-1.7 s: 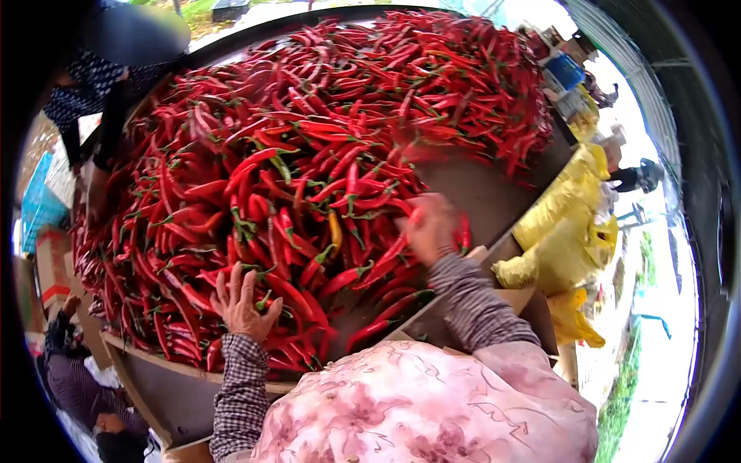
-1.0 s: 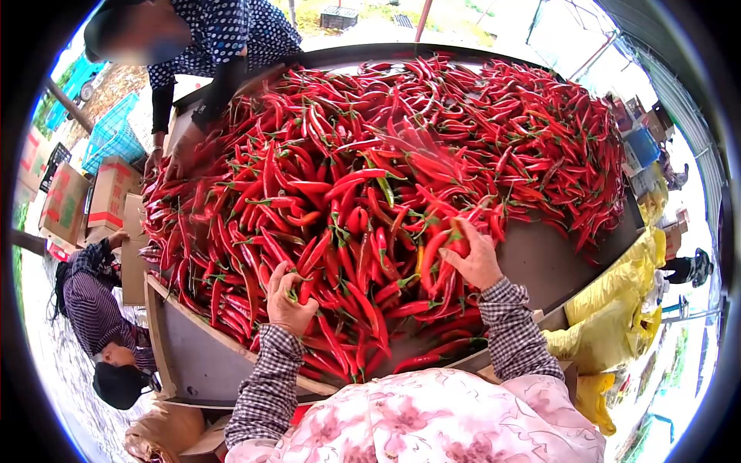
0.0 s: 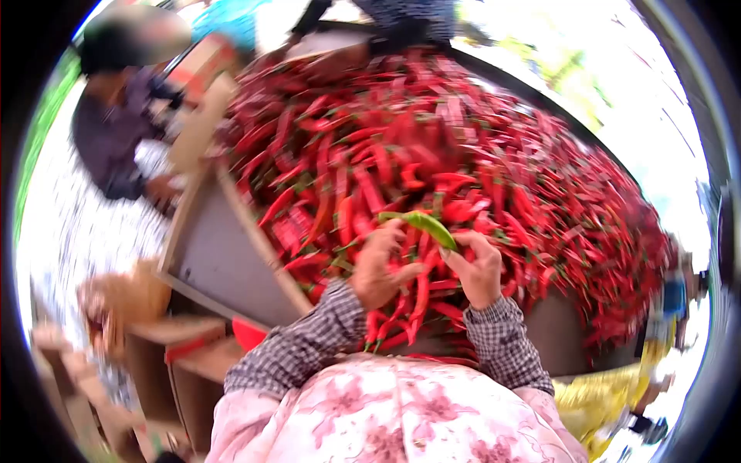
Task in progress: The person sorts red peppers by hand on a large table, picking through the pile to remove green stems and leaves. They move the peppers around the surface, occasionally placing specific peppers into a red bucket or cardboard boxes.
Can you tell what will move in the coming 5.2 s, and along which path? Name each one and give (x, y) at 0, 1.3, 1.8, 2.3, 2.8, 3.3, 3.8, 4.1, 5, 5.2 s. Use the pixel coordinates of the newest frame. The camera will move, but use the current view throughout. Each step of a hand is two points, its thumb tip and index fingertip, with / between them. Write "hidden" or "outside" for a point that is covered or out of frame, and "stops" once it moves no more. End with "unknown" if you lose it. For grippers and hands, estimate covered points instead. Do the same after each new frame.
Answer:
heap of red peppers: (405, 191) (375, 194) (364, 174) (379, 189) (399, 195) (383, 178) (378, 175) (383, 173) (385, 194) (392, 201)
left hand: (422, 264)/(407, 230) (305, 229)/(276, 206) (314, 213)/(288, 188) (315, 210)/(291, 189) (319, 211)/(294, 189) (317, 213)/(293, 193) (319, 211)/(295, 192) (318, 212)/(294, 192) (309, 218)/(294, 194) (307, 218)/(293, 194)
right hand: (446, 252)/(450, 242) (431, 232)/(456, 209) (424, 225)/(457, 210) (430, 218)/(453, 214) (393, 273)/(396, 260) (444, 131)/(471, 132) (423, 150)/(437, 128) (402, 165)/(406, 142) (422, 179)/(434, 151) (471, 189)/(470, 181)

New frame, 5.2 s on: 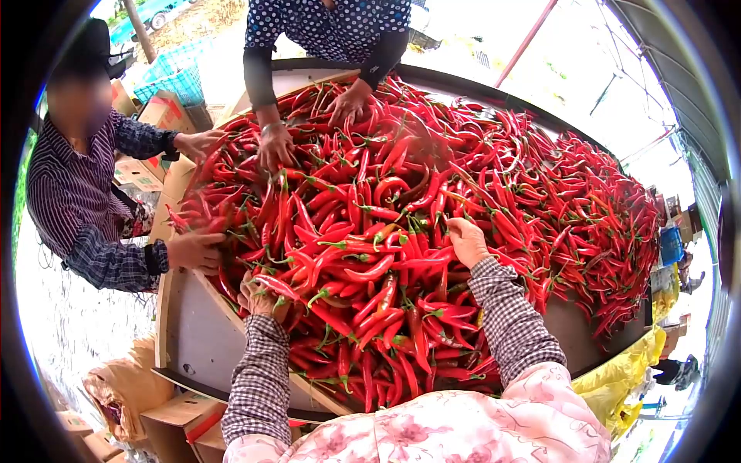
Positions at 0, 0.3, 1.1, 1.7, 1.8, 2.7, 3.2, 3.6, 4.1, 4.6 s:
heap of red peppers: (370, 255) (349, 252) (322, 250) (330, 251) (330, 241) (337, 234) (312, 215) (268, 199) (285, 200) (313, 220)
left hand: (287, 293)/(267, 270) (269, 280)/(257, 269) (299, 296)/(272, 263) (290, 259)/(272, 219) (279, 237)/(255, 202) (401, 336)/(400, 288) (358, 309)/(352, 260) (299, 257)/(286, 232) (284, 244)/(262, 218) (317, 282)/(302, 256)
right hand: (450, 229)/(448, 220) (427, 232)/(427, 219) (420, 243)/(428, 209) (407, 243)/(424, 216) (406, 243)/(425, 217) (408, 242)/(421, 217) (364, 246)/(368, 193) (295, 213)/(304, 169) (317, 215)/(307, 192) (364, 229)/(385, 224)

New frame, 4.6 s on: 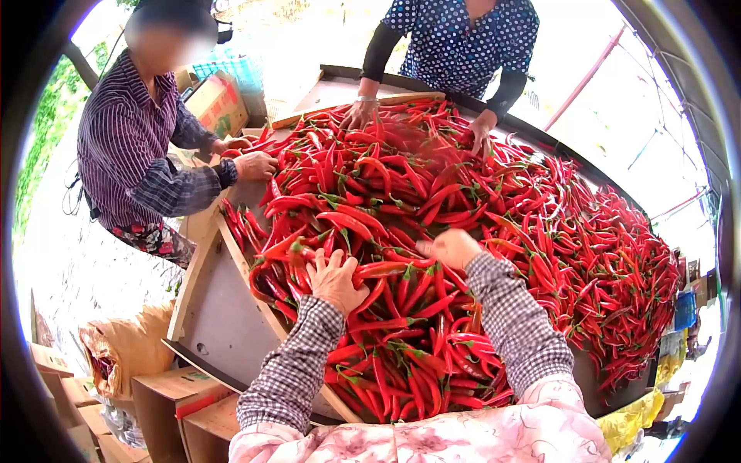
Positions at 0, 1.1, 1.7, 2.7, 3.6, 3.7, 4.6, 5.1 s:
brownish-green pepper: hidden (467, 302) (463, 316) (411, 247) stops
heap of red peppers: (376, 231) (408, 272) (413, 281) (416, 259) (409, 239) (406, 238) (395, 236) (397, 256)
left hand: (364, 291)/(353, 264) (366, 311)/(356, 291) (366, 312)/(355, 291) (383, 342)/(360, 284) (367, 280)/(354, 229) (364, 276)/(353, 224) (354, 229)/(340, 201) (317, 289)/(277, 269)
right hand: (419, 249)/(436, 249) (478, 302)/(465, 294) (480, 313)/(466, 305) (497, 303)/(514, 279) unknown

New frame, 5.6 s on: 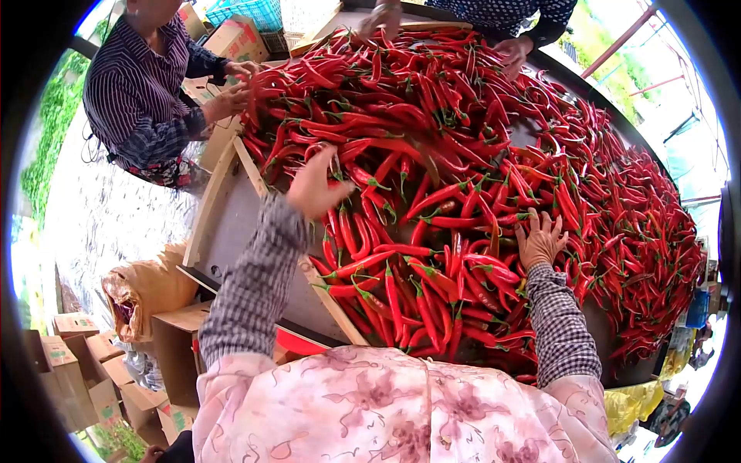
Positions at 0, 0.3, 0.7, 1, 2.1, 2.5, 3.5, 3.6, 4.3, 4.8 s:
orange-red pepper: hidden hidden hidden hidden hidden hidden hidden hidden (490, 295) (476, 315)
heap of red peppers: (417, 185) (418, 188) (418, 185) (418, 186) (457, 212) (455, 209) (470, 220) (469, 219) (452, 218) (437, 210)
left hand: (353, 190)/(335, 146) (378, 332)/(397, 285) (379, 267)/(391, 240) (383, 232)/(386, 211) (458, 296)/(462, 282) (416, 264)/(416, 260) (422, 307)/(452, 275) (414, 300)/(444, 270) (407, 266)/(422, 238) (398, 277)/(414, 246)
right hand: (518, 227)/(533, 212) (518, 225)/(533, 211) (518, 226)/(533, 210) (518, 226)/(533, 210) (521, 257)/(531, 243) (521, 280)/(528, 266) (541, 312)/(552, 300) (509, 307)/(528, 292) (516, 283)/(523, 263) (491, 296)/(496, 283)

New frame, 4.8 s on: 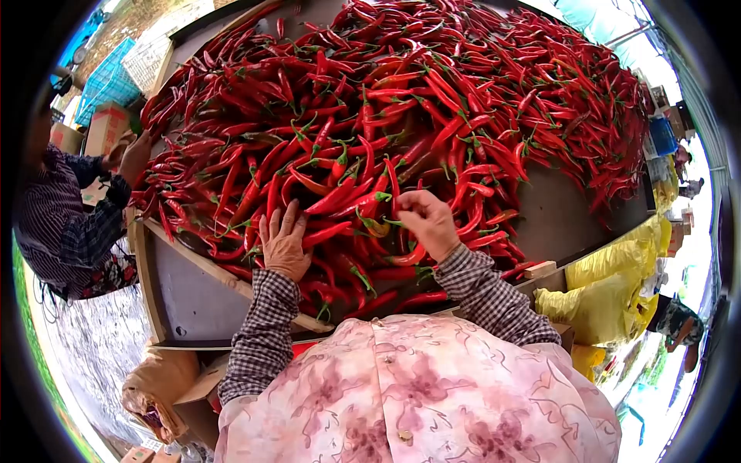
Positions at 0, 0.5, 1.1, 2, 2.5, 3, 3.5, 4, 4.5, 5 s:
curved yellow pepper: (375, 227) (397, 226) (417, 240) (266, 369) hidden hidden hidden hidden hidden hidden
orange-red pepper: (409, 241) (407, 266) (407, 266) (407, 266) (407, 266) hidden hidden hidden hidden hidden
heap of red peppers: (342, 168) (342, 168) (342, 168) (342, 168) (342, 168) (358, 166) (350, 166) (332, 161) (311, 143) (284, 136)
left hand: (308, 248)/(303, 212) (308, 250)/(300, 213) (310, 250)/(301, 212) (270, 382)/(274, 377) (261, 336)/(250, 332) (348, 286)/(352, 273) (331, 278)/(340, 256) (312, 235)/(313, 212) (294, 222)/(304, 193) (253, 197)/(260, 166)
right hand: (398, 217)/(398, 201) (407, 203)/(399, 208) (426, 188)/(393, 191) (319, 258)/(314, 248) (372, 213)/(360, 222) (417, 239)/(420, 215) (430, 179)/(432, 153) (418, 236)/(405, 197) (376, 213)/(349, 159) (332, 188)/(291, 140)

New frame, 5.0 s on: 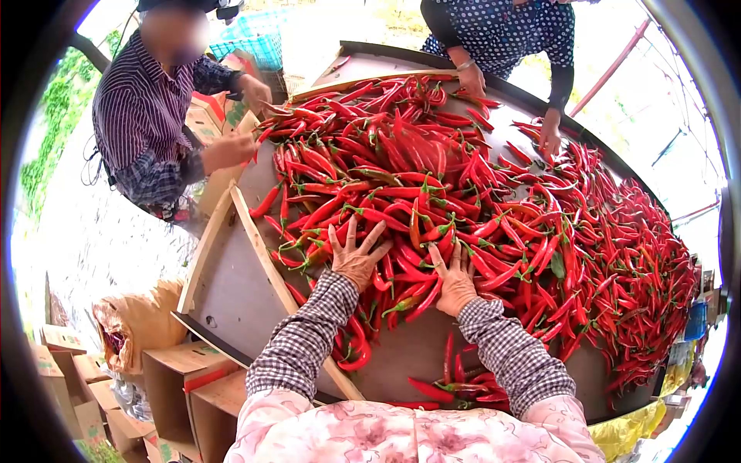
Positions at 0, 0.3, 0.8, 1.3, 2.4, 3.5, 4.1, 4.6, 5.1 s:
straight red pepper: hidden hidden hidden hidden (528, 370) (532, 370) (494, 372) stops
blemished red pepper: hidden hidden hidden hidden hidden hidden (439, 325) (319, 355) (275, 398)
heap of red peppers: (399, 208) (401, 199) (466, 243) (481, 263) (466, 280) (458, 268) (445, 268) (417, 277) (417, 277)
left hand: (368, 265)/(390, 243) (369, 257)/(386, 233) (348, 260)/(379, 227) (446, 418)/(478, 399) (392, 340)/(401, 320) (381, 341)/(390, 309) (424, 330)/(428, 320) (306, 388)/(298, 382) (283, 415)/(282, 415)
right hand: (439, 299)/(433, 242) (432, 289)/(429, 232) (455, 373)/(464, 343) (487, 397)/(523, 371) (497, 423)/(521, 397) (525, 379)/(540, 372) (476, 385)/(500, 365) stops

